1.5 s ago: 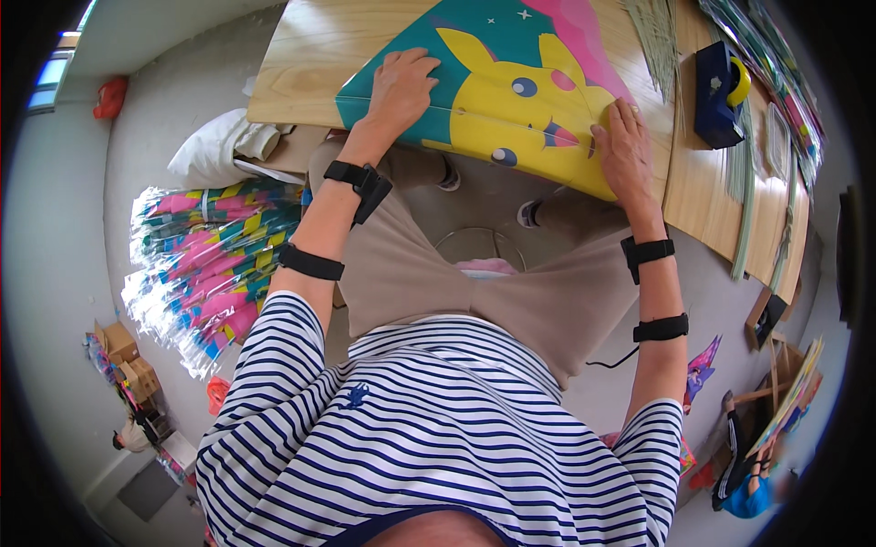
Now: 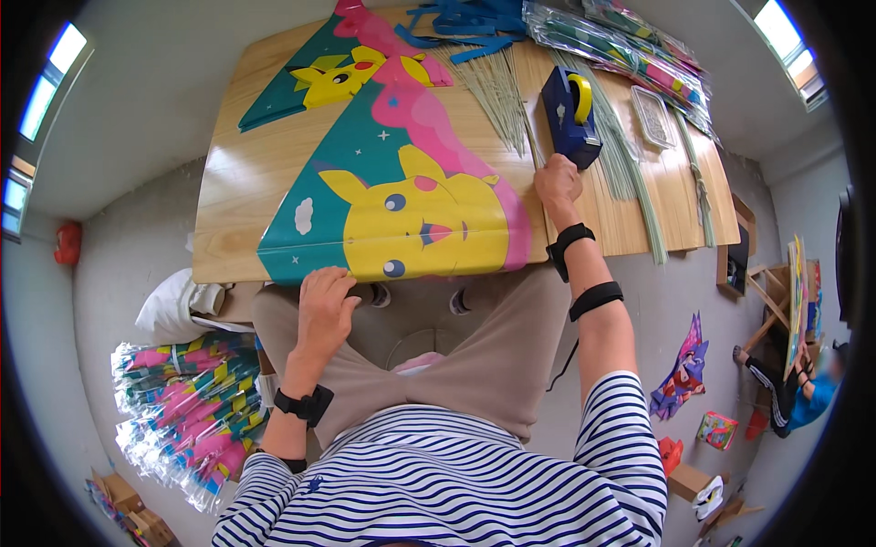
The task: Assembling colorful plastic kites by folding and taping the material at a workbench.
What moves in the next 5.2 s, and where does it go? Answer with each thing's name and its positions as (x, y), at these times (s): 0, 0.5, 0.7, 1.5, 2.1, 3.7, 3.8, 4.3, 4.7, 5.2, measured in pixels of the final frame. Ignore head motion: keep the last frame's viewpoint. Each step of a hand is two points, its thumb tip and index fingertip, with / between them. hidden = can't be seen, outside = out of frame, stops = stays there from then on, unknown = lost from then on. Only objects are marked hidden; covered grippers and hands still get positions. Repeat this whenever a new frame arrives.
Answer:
thin pale kite rod: hidden hidden hidden hidden (606, 140) (436, 210) (440, 207) (420, 231) (415, 235) (447, 229)
left hand: (353, 301)/(351, 284) (359, 299)/(355, 282) (366, 297)/(365, 279) (370, 298)/(371, 281) (382, 295)/(384, 277) (422, 195)/(422, 196) (428, 193)/(426, 194) (407, 209)/(405, 214) (402, 219)/(399, 223) (439, 212)/(436, 214)
right hand: (543, 171)/(546, 169) (543, 167)/(544, 172) (540, 161)/(545, 166) (599, 186)/(604, 186) (605, 189)/(605, 192) (532, 331)/(542, 333) (527, 337)/(537, 340) (605, 152)/(602, 149) (581, 124)/(586, 128) (607, 150)/(603, 153)

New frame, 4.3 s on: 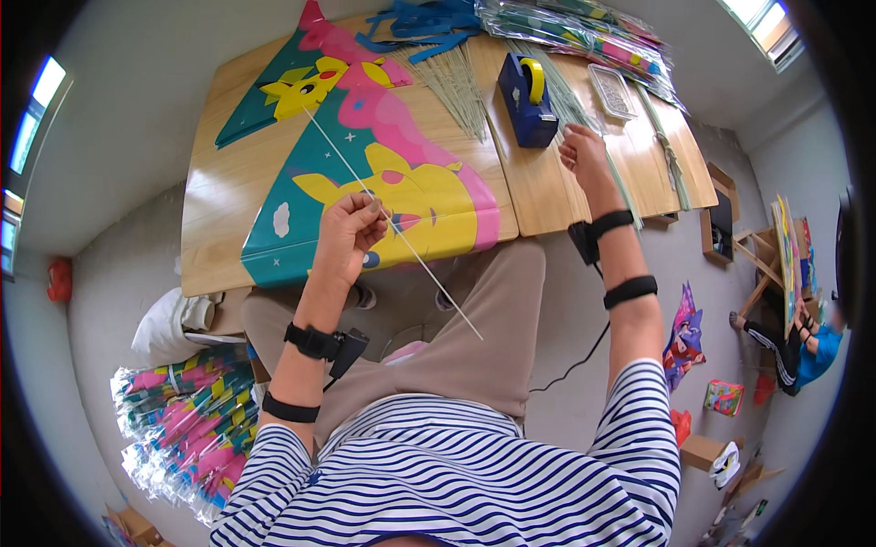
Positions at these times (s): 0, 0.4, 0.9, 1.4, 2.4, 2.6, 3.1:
thin pale kite rod: (389, 220) (385, 225) (413, 215) (553, 221) (521, 154) (531, 194) (547, 226)
strip of clear tape: hidden hidden (550, 128) (578, 244) (578, 247) (584, 247) (573, 260)
left hand: (374, 201)/(372, 205) (371, 211)/(368, 215) (404, 200)/(401, 202) (551, 208)/(547, 206) (517, 124)/(517, 127) (525, 169)/(525, 173) (548, 203)/(546, 204)
right hand: (564, 129)/(562, 127) (539, 106)/(545, 110) (564, 125)/(561, 129) (605, 348)/(603, 351) (610, 364)/(611, 363) (603, 363)/(602, 360) (588, 361)/(585, 355)

